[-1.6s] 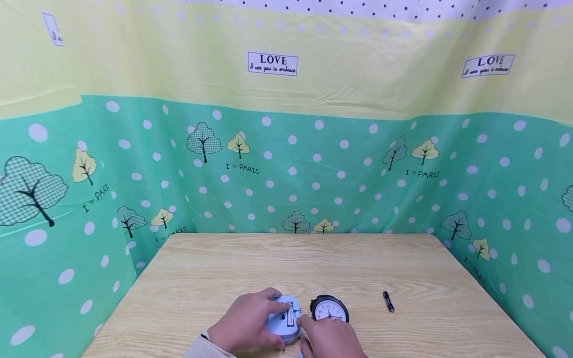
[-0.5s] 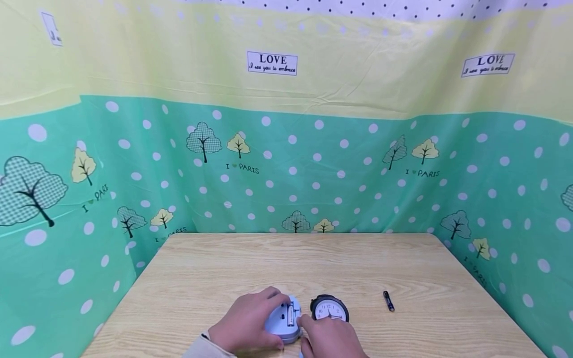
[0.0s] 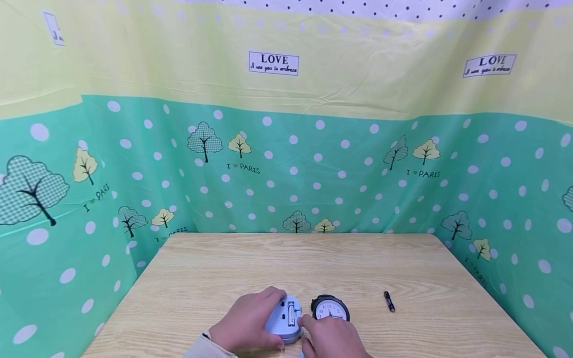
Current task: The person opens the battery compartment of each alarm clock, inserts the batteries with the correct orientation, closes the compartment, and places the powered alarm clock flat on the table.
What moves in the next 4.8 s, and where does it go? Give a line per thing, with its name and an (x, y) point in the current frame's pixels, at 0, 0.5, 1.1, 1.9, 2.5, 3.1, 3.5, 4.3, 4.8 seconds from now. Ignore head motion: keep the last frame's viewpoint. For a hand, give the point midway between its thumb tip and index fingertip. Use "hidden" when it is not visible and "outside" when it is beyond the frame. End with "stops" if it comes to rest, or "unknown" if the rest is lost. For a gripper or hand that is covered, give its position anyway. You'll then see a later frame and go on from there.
right hand: (296, 338) (295, 337) (296, 333) (305, 341) outside outside stops

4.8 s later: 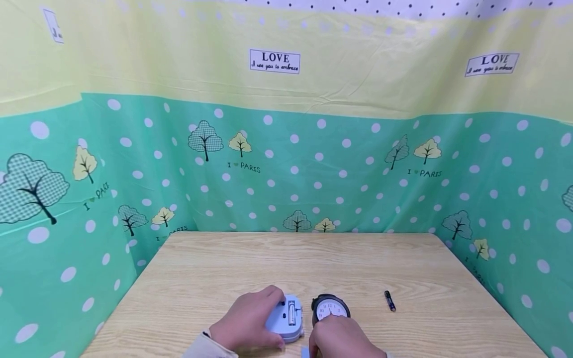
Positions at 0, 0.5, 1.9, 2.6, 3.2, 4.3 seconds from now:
light blue battery cover: (305, 353) (305, 351) (306, 331) (305, 317) (298, 309) (294, 312)
right hand: outside outside (310, 336) (308, 322) (301, 312) (295, 313)

